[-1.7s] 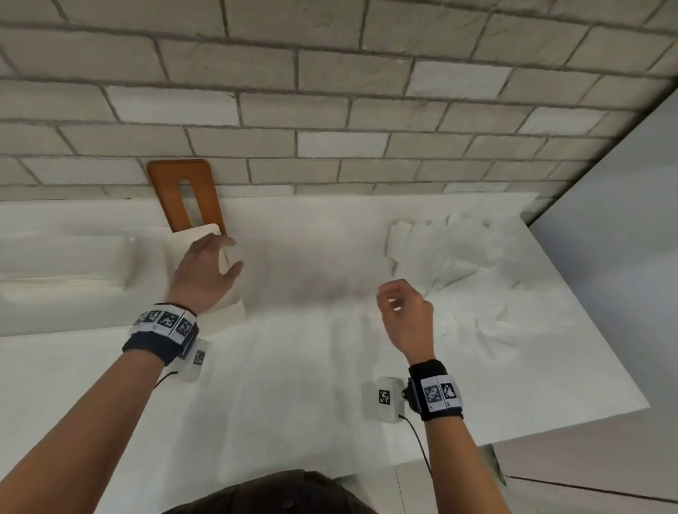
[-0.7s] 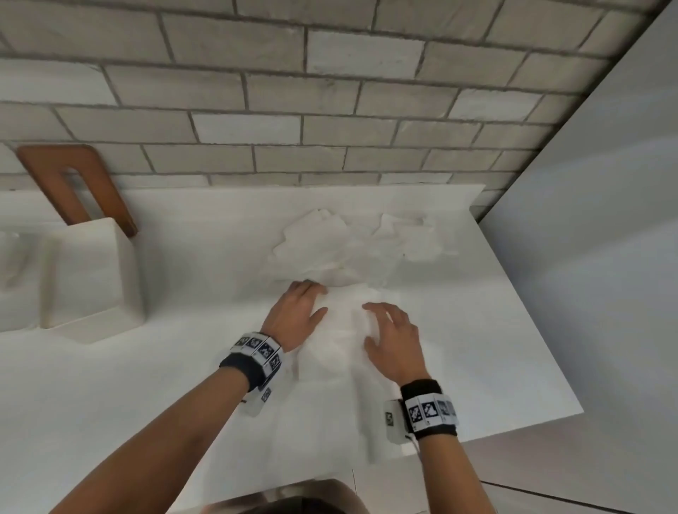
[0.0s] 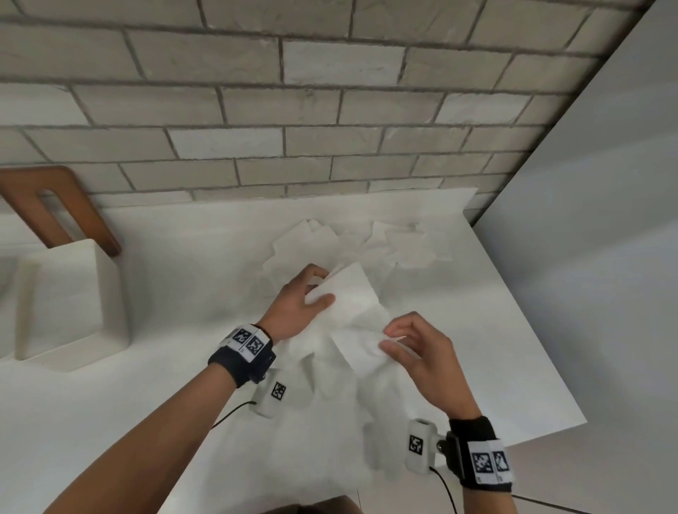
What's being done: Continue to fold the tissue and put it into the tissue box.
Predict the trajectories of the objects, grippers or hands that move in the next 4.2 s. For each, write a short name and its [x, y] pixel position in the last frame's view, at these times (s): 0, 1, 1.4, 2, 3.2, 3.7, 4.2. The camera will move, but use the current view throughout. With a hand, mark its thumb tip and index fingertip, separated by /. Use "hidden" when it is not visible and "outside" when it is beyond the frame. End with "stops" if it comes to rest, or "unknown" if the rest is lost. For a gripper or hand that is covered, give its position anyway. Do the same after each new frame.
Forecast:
white tissue: [344, 294] [262, 301] [215, 295] [65, 285] hidden hidden hidden
white tissue: [363, 348] [332, 307] [322, 299] [172, 301] [12, 295] [48, 295] outside
left hand: [333, 294]/[327, 280] [251, 297]/[250, 288] [206, 282]/[201, 287] [34, 269]/[22, 256] outside [72, 347]/[81, 273] [71, 272]/[82, 257]
right hand: [384, 343]/[390, 338] [358, 285]/[364, 280] [332, 273]/[357, 279] [217, 260]/[214, 244] [67, 313]/[58, 309] [230, 277]/[246, 259] [98, 282]/[110, 273]

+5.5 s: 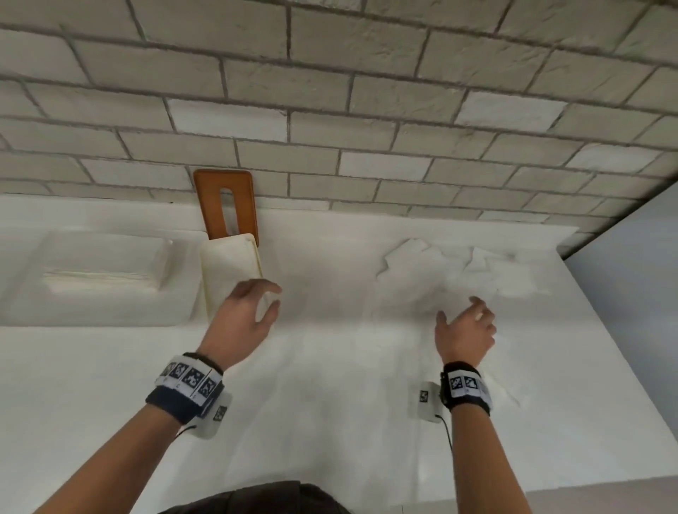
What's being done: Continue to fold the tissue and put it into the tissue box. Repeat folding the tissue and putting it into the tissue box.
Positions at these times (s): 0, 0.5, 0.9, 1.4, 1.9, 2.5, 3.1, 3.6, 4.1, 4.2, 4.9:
white tissue: hidden [401, 335] [330, 294] [235, 278] [230, 275] [230, 275] [230, 275] [230, 275] [230, 275] [230, 275] hidden
white tissue: hidden hidden hidden hidden hidden [444, 318] [453, 316] [379, 279] [279, 294] [272, 284] [242, 267]
white tissue: hidden hidden hidden hidden hidden [483, 355] [520, 354] [390, 323] hidden hidden hidden
left hand: [277, 302]/[279, 291] [396, 315]/[381, 292] [327, 272]/[312, 237] [221, 262]/[221, 236] [311, 299]/[313, 297] [451, 331]/[416, 308] [455, 321]/[444, 308] [360, 292]/[381, 289] [256, 264]/[272, 259] [246, 264]/[262, 261] [221, 247]/[227, 243]
right hand: [441, 316]/[468, 306] [421, 315]/[420, 316] [354, 318]/[369, 289] [248, 305]/[247, 297] [445, 333]/[444, 321] [485, 367]/[502, 353] [526, 349]/[527, 333] [398, 329]/[407, 289] [339, 270]/[344, 267] [311, 263]/[298, 277] [247, 258]/[245, 264]

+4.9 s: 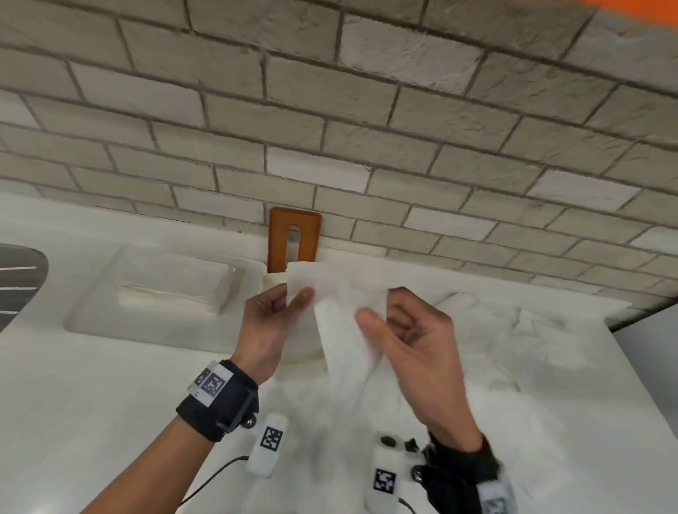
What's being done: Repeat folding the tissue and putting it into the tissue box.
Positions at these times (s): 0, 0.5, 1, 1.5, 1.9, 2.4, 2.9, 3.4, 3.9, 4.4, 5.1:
white tissue: [337, 318] [318, 311] [312, 306] [294, 319] [297, 319] [294, 319] [294, 319] [294, 319] [294, 319] hidden hidden
white tissue: hidden hidden hidden hidden hidden hidden [546, 441] [532, 426] [511, 395] [381, 322] [301, 311]
left hand: [310, 292]/[313, 288] [307, 293]/[319, 288] [299, 282]/[297, 276] [297, 300]/[303, 289] [316, 353]/[311, 300] [426, 380]/[426, 375] [480, 410]/[475, 402] [487, 393]/[486, 392] [472, 340]/[475, 342] [358, 276]/[358, 257] [315, 337]/[309, 310]
right hand: [363, 319]/[369, 327] [342, 290]/[342, 286] [322, 324]/[356, 296] [304, 338]/[307, 330] [401, 362]/[402, 357] [496, 420]/[524, 420] [547, 436]/[556, 439] [522, 408]/[522, 403] [485, 367]/[482, 365] [383, 353]/[390, 335] [355, 352]/[350, 344]

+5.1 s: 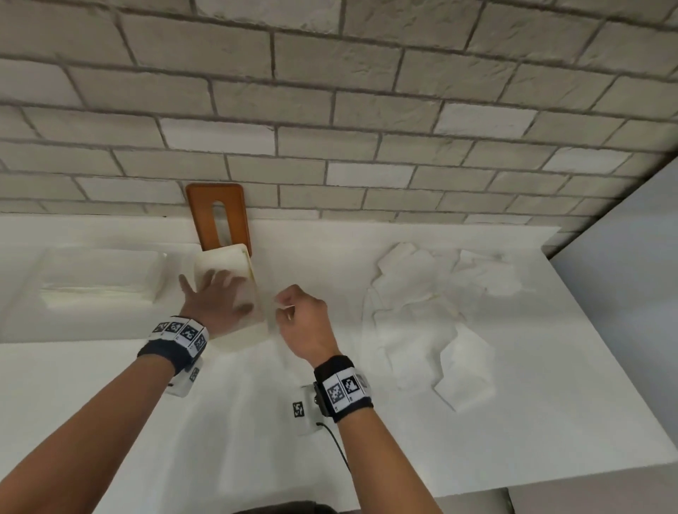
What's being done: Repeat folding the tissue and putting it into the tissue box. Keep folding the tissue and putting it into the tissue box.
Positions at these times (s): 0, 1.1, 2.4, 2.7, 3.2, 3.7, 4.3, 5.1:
white tissue: [227, 282] [259, 292] hidden hidden hidden hidden hidden hidden
white tissue: hidden [417, 345] [225, 287] [225, 287] [225, 287] [225, 287] [225, 287] hidden
white tissue: hidden hidden [410, 321] [418, 325] [429, 330] [425, 308] [346, 295] [260, 276]
white tissue: [466, 368] [466, 368] [466, 368] [476, 366] [494, 363] [512, 328] [405, 306] hidden
left hand: [250, 305]/[243, 281] [404, 305]/[406, 314] [245, 282]/[251, 271] [352, 332]/[356, 333] [395, 331]/[390, 321] [409, 294]/[404, 270] [340, 265]/[352, 265] [284, 265]/[282, 244]
right hand: [283, 311]/[279, 304] [435, 354]/[436, 333] [278, 301]/[280, 292] [457, 333]/[455, 323] [507, 343]/[515, 346] [519, 306]/[525, 303] [406, 294]/[415, 293] [267, 246]/[288, 225]

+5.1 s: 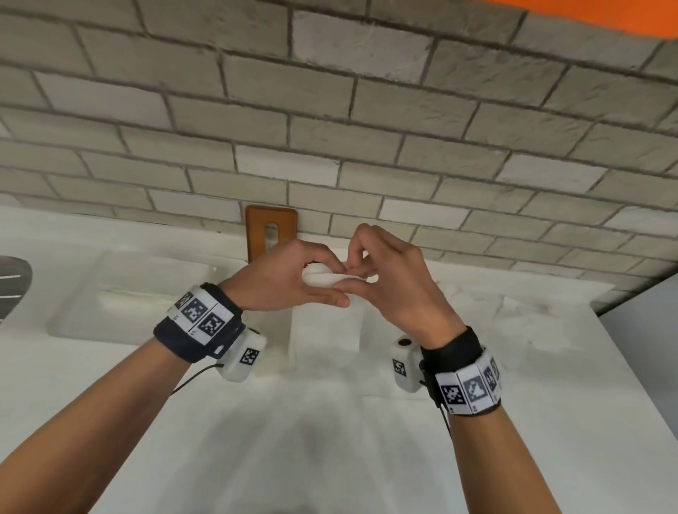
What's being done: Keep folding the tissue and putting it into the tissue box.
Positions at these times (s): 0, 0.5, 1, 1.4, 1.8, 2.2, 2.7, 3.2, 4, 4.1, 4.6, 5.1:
white tissue: [326, 313] [277, 288] [270, 306] [274, 307] [274, 307] [274, 307] [274, 307] [274, 307] [274, 307] [274, 307] hidden hidden
white tissue: hidden hidden hidden [401, 381] [415, 405] [406, 393] [425, 401] [421, 393] [375, 358] [353, 348] [270, 310] [273, 302]
left hand: [350, 304]/[346, 280] [280, 245]/[283, 227] [272, 325]/[276, 307] [372, 384]/[358, 379] [390, 411]/[382, 401] [391, 385]/[379, 356] [403, 381]/[414, 369] [404, 375]/[417, 376] [393, 341]/[383, 356] [367, 328]/[365, 334] [264, 265]/[275, 248] [293, 323]/[290, 300]
right hand: [334, 283]/[360, 265] [302, 308]/[320, 296] [300, 324]/[303, 310] [479, 421]/[460, 386] [475, 405]/[478, 377] [474, 390]/[480, 392] [485, 389]/[466, 385] [471, 382]/[469, 374] [388, 349]/[407, 325] [361, 349]/[384, 322] [286, 324]/[287, 317] [390, 398]/[396, 375]

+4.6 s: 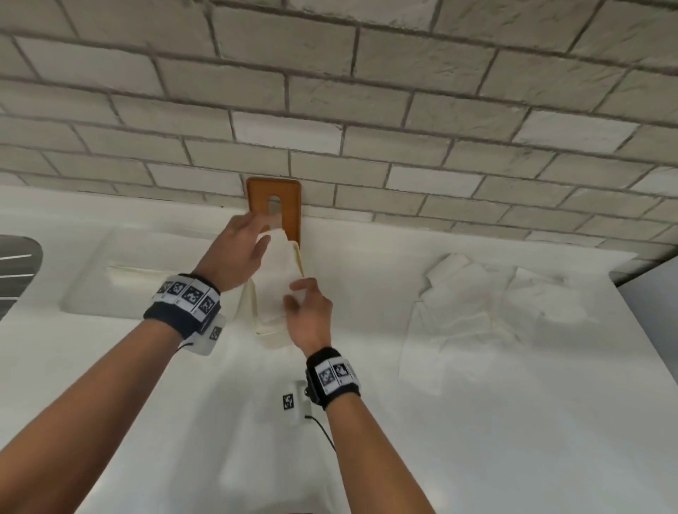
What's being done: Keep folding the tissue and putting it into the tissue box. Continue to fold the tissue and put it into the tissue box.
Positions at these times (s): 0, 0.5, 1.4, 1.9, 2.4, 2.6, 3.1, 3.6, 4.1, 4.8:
white tissue: hidden hidden [404, 330] [403, 321] [337, 300] [311, 279] [273, 283] stops
white tissue: hidden hidden hidden hidden hidden hidden hidden hidden [445, 345] [467, 330]
white tissue: hidden hidden hidden hidden hidden hidden hidden hidden [462, 374] [539, 330]
left hand: [267, 238]/[277, 220] [299, 297]/[296, 274] [397, 315]/[386, 327] [395, 287]/[383, 305] [325, 262]/[341, 274] [293, 249]/[298, 248] [275, 288]/[267, 254] [318, 307]/[321, 296] [422, 366]/[421, 340] [457, 319]/[444, 317]
right hand: [292, 298]/[293, 291] [398, 370]/[404, 347] [466, 386]/[462, 379] [427, 308]/[418, 299] [344, 275]/[346, 272] [313, 268]/[338, 240] [287, 309]/[284, 302] [431, 314]/[436, 294] [444, 389]/[452, 395] [549, 328]/[548, 304]

